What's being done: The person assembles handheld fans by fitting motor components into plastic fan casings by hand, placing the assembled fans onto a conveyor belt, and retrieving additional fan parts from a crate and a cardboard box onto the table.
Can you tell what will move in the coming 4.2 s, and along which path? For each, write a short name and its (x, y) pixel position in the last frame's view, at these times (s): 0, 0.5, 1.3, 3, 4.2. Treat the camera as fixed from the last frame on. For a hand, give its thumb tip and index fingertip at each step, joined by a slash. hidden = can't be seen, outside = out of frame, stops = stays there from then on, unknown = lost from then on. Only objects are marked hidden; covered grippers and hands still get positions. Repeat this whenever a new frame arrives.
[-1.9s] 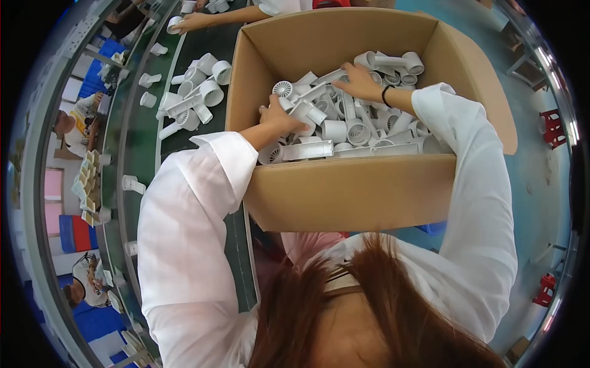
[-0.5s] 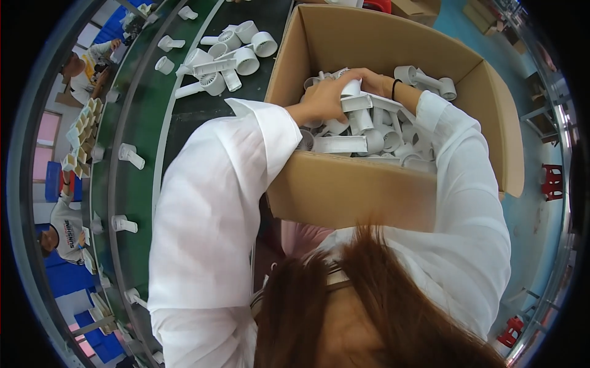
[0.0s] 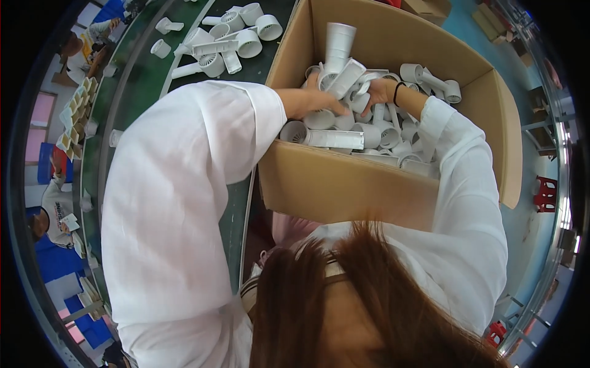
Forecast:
bunch of white fan casings: (341, 83) (352, 83) (366, 80) (120, 304) (172, 315)
left hand: (346, 109)/(327, 83) (361, 121)/(343, 86) (359, 123)/(353, 67) (157, 281)/(110, 237) (183, 317)/(165, 306)
right hand: (347, 77)/(339, 91) (366, 64)/(345, 83) (360, 68)/(350, 71) (159, 255)/(130, 242) (164, 277)/(170, 279)

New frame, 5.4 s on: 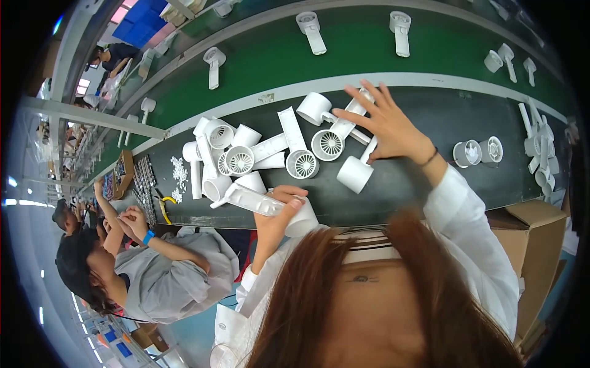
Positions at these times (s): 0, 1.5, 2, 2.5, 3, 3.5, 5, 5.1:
bunch of white fan casings: (323, 138) (239, 135) (240, 146) stops
white fan casing with handle: (272, 207) (301, 179) (392, 167) (395, 163) (388, 143) (386, 149) stops
round white fan motor: (493, 61) (493, 61) (493, 61) (493, 61) (493, 61) (467, 54) (460, 239) (464, 236)
left hand: (297, 201)/(298, 202) (278, 165)/(302, 157) (385, 158)/(391, 148) (377, 178)/(381, 153) (369, 158)/(376, 150) (364, 166)/(371, 152) (416, 202)/(424, 194) (417, 198)/(425, 192)
right hand: (374, 158)/(338, 112) (299, 143)/(286, 113) (396, 196)/(419, 156) (405, 182)/(418, 135) (480, 61)/(483, 48) (453, 57)/(455, 40) (418, 228)/(452, 193) (426, 225)/(461, 193)

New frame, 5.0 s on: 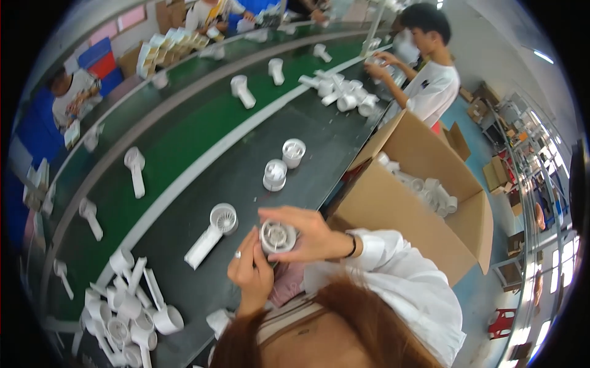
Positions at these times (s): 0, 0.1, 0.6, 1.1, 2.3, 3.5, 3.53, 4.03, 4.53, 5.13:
round white fan motor: (277, 236) (277, 232) (264, 223) (251, 220) (231, 210) (213, 217) (213, 217) (209, 214) (214, 218) (215, 224)
left hand: (255, 245)/(255, 234) (253, 241)/(254, 232) (237, 245)/(250, 254) (224, 247)/(232, 265) (222, 238)/(219, 244) (225, 230)/(223, 230) (225, 231)/(223, 231) (222, 232)/(220, 233) (223, 231)/(222, 233) (219, 233)/(216, 233)
right hand: (272, 258)/(263, 215) (275, 251)/(266, 208) (267, 242)/(263, 208) (260, 244)/(248, 223) (244, 236)/(236, 218) (240, 222)/(227, 212) (240, 220)/(227, 211) (228, 220)/(222, 211) (236, 218)/(232, 212) (240, 224)/(235, 217)

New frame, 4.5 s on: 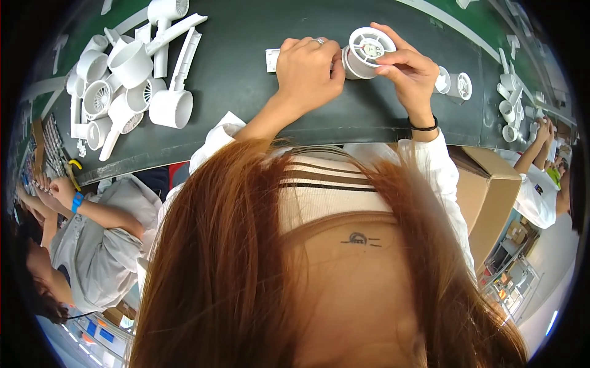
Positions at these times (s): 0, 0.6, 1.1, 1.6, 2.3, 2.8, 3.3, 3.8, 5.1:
white fan casing with handle: (332, 61) (329, 58) (327, 60) outside outside outside outside outside outside
round white fan motor: (370, 50) (361, 55) (354, 59) outside hidden hidden hidden hidden hidden
white fan casing with handle: (175, 92) (175, 92) (175, 92) (175, 92) (175, 92) (176, 82) (222, 76) (269, 43) (305, 40)
round white fan motor with green board: (442, 81) (442, 81) (442, 81) (442, 81) (442, 81) (390, 69) (378, 74) (402, 77) (377, 135)
left hand: (335, 60)/(333, 61) (327, 58)/(324, 54) (303, 58)/(298, 58) (285, 5)/(280, 5) (289, 39)/(283, 28) (197, 95)/(173, 78) (216, 59)/(210, 37) (244, 41)/(256, 32) outside
right hand: (372, 69)/(375, 59) (366, 76)/(370, 66) (361, 76)/(360, 70) (370, 54)/(378, 35) (430, 76)/(458, 69) (383, 74)/(392, 44) (369, 77)/(379, 53) (398, 75)/(405, 52) (383, 160)/(361, 118)

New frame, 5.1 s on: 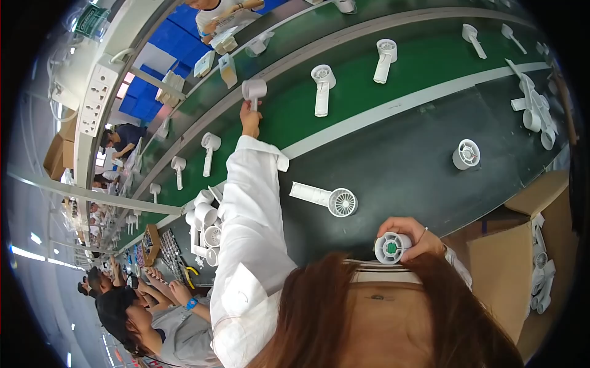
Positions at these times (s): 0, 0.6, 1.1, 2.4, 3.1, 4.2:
white fan casing with handle: (254, 93) (244, 111) (236, 115) (191, 170) stops
round white fan motor: (254, 89) (245, 109) (236, 111) (192, 158) stops
white fan casing with handle: (328, 199) (328, 199) (328, 199) (350, 204) (346, 210) (357, 207)
round white fan motor with green board: (392, 247) (391, 246) (396, 221) (397, 205) (388, 216) (378, 198)
left hand: (257, 114)/(254, 101) (244, 114)/(244, 108) (247, 122)/(240, 122) (351, 223)/(346, 191) (349, 226)/(351, 233) (354, 225)/(348, 209)
right hand: (401, 264)/(381, 238) (400, 261)/(383, 236) (382, 235)/(392, 209) (395, 213)/(394, 188) (385, 230)/(374, 202) (374, 208)/(372, 195)

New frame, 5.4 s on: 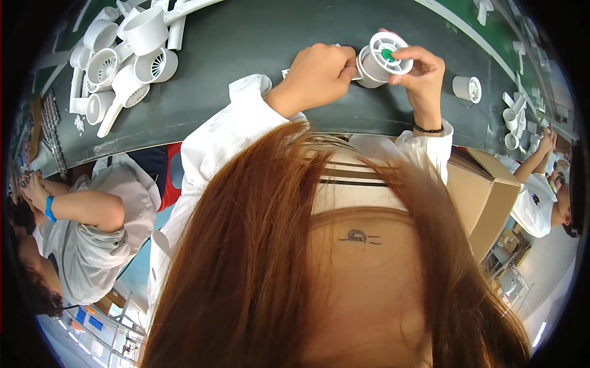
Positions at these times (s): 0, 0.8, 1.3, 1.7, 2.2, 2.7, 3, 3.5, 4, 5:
white fan casing with handle: (352, 71) (353, 75) (357, 79) (350, 68) outside outside outside outside outside hidden
round white fan motor with green board: (387, 56) (388, 74) (379, 80) (374, 66) outside outside outside outside outside hidden
round white fan motor: (467, 88) (467, 88) (467, 88) (467, 88) (467, 88) (467, 88) (467, 88) (396, 64) (393, 65) (413, 79)
white fan casing with handle: (164, 21) (164, 21) (164, 21) (164, 21) (164, 21) (164, 21) (164, 21) (164, 21) (165, 24) (315, 55)
left hand: (350, 69)/(350, 66) (342, 68)/(337, 66) (326, 72)/(322, 70) (318, 72)/(315, 69) outside outside outside (250, 28)/(251, 2) (203, 16)/outside (266, 63)/(262, 57)
right hand: (383, 78)/(390, 52) (386, 101)/(390, 73) (382, 103)/(386, 80) (378, 88)/(377, 69) (390, 59)/(400, 40) (452, 80)/(468, 80) (456, 81)/(482, 82) (386, 74)/(383, 47) (375, 66)/(400, 39) (399, 87)/(424, 56)

